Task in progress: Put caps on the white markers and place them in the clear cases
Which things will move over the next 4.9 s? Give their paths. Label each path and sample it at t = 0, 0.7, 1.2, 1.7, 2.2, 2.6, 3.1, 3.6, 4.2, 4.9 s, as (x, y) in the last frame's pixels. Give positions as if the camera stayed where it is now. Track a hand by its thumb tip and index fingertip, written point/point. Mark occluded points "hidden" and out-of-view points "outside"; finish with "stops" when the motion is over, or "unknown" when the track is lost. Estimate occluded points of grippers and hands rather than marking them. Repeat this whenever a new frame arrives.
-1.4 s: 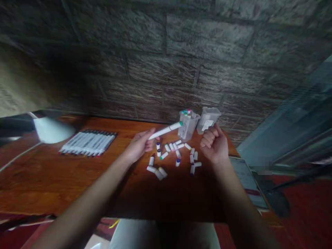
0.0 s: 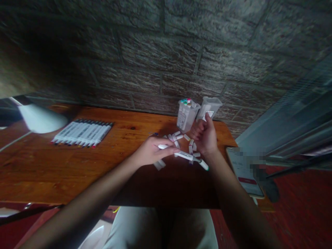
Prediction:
white marker with green ends: (177, 152) (164, 133) (154, 123) (160, 125) (167, 134) (172, 140) (177, 148) (168, 134) (168, 123) (170, 122)
white cap with green top: (204, 165) (195, 139) (189, 121) (187, 124) (183, 132) (191, 140) (194, 149) (184, 132) (182, 125) (188, 126)
left hand: (178, 152)/(176, 154) (163, 131)/(162, 136) (151, 119)/(152, 127) (158, 126)/(158, 125) (164, 139)/(166, 135) (170, 147)/(171, 143) (174, 153)/(176, 149) (167, 140)/(165, 134) (155, 123)/(156, 119) (153, 123)/(153, 114)
right hand: (206, 111)/(202, 132) (192, 176)/(199, 174) (192, 119)/(190, 126) (190, 119)/(186, 122) (183, 125)/(184, 139) (210, 111)/(188, 122) (208, 115)/(183, 131) (186, 122)/(182, 131) (187, 125)/(186, 123) (184, 129)/(186, 124)

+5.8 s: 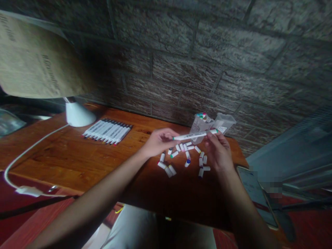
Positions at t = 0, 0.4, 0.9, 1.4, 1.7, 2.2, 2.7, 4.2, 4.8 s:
white marker with green ends: (194, 135) (197, 138) (229, 115) (212, 116) (207, 121) stops
white cap with green top: (212, 131) (213, 129) (252, 107) (220, 107) (208, 117) (206, 118) stops
left hand: (179, 142)/(178, 137) (185, 153)/(185, 146) (181, 146)/(182, 146) (180, 144)/(181, 145) (181, 144)/(180, 145) (180, 143)/(179, 145) (180, 142)/(179, 145) (179, 140)/(178, 142) (178, 139)/(177, 142)
right hand: (207, 134)/(211, 132) (209, 133)/(212, 130) (245, 111)/(256, 105) (217, 110)/(221, 104) (206, 119)/(208, 116) (210, 117)/(207, 118) (213, 119)/(208, 120) (213, 115)/(212, 114) (208, 113)/(205, 115)

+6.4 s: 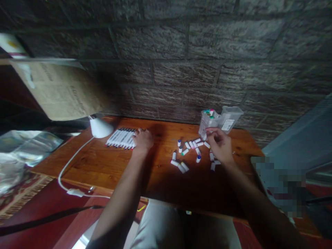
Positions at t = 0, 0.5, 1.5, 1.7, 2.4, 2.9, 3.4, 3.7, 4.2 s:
white cap with red top: (175, 163) (175, 163) (175, 163) (175, 163) (176, 152) (179, 151) (181, 148) (181, 147) (183, 146)
right hand: (208, 133)/(206, 131) (210, 132)/(207, 131) (199, 140)/(196, 141) (179, 157)/(180, 158) (177, 156)/(175, 153) (177, 155)/(179, 150) (179, 152)/(181, 149) (180, 152)/(181, 147) (183, 150)/(182, 144)

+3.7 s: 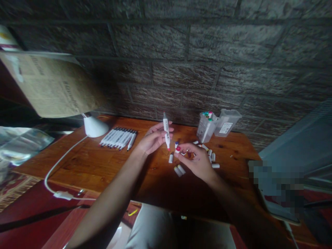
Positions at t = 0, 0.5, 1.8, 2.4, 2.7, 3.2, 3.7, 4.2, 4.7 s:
white marker with red tip: (167, 131) (168, 133) (166, 130) (166, 130) (167, 130) (167, 130) (166, 130) (170, 131) (174, 134)
white cap with red top: (178, 150) (180, 148) (185, 160) stops
white cap with pink top: hidden hidden hidden (206, 140) (204, 147) (200, 152) stops
white cap with dark red top: hidden hidden hidden (210, 160) (210, 160) (210, 160) (206, 155) (205, 156) (205, 160)
left hand: (167, 133)/(170, 123) (169, 135)/(172, 126) (168, 131)/(170, 123) (167, 131)/(170, 123) (168, 131)/(170, 123) (168, 131)/(170, 124) (168, 132)/(171, 124) (172, 134)/(173, 126) (176, 135)/(176, 129)
right hand: (177, 155)/(177, 150) (179, 153)/(179, 147) (196, 154)/(195, 155) (209, 143)/(207, 141) (205, 149)/(203, 145) (208, 157)/(209, 157) (207, 160)/(205, 158) (205, 162)/(201, 157) (205, 164)/(203, 160)

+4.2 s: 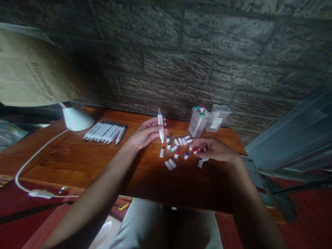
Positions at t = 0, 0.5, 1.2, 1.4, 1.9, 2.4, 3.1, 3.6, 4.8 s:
white marker with red tip: (161, 126) (165, 128) (170, 131) (170, 132) (170, 132) (175, 135) (171, 131) (171, 131) (175, 137)
left hand: (162, 128)/(164, 120) (167, 130)/(167, 124) (171, 132)/(172, 124) (172, 132)/(173, 125) (172, 134)/(174, 127) (177, 137)/(179, 130) (173, 132)/(174, 127) (172, 133)/(173, 128) (175, 137)/(178, 133)
right hand: (195, 156)/(191, 151) (195, 158)/(193, 154) (182, 144)/(176, 141) (182, 145)/(178, 144) (182, 139)/(181, 136) (186, 133)/(185, 134) (191, 162)/(189, 159) (190, 158)/(188, 155) (178, 141)/(183, 138)

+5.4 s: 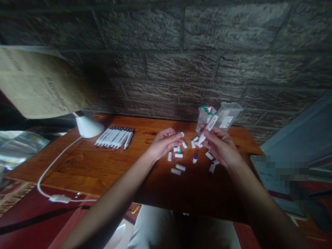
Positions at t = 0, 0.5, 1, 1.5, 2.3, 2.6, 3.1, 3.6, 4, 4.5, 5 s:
white marker with red tip: (208, 129) (216, 119) (212, 135) (210, 142) (205, 148) (232, 134) (223, 137) (208, 144) (224, 135) (227, 132) (215, 126)
left hand: (181, 136)/(176, 136) (180, 131)/(180, 139) (182, 131)/(179, 140) (182, 132)/(179, 142) (182, 132)/(177, 142) (178, 130)/(179, 139) (178, 130)/(176, 136) (183, 134)/(181, 138) (183, 136)/(185, 137) (179, 135)/(181, 134) (179, 134)/(178, 130)
right hand: (203, 132)/(200, 127) (219, 124)/(209, 120) (199, 137)/(196, 136) (197, 140)/(196, 138) (192, 145)/(190, 141) (214, 131)/(214, 128) (208, 135)/(207, 132) (193, 145)/(192, 140) (207, 135)/(207, 140) (212, 132)/(212, 139) (202, 133)/(202, 131)

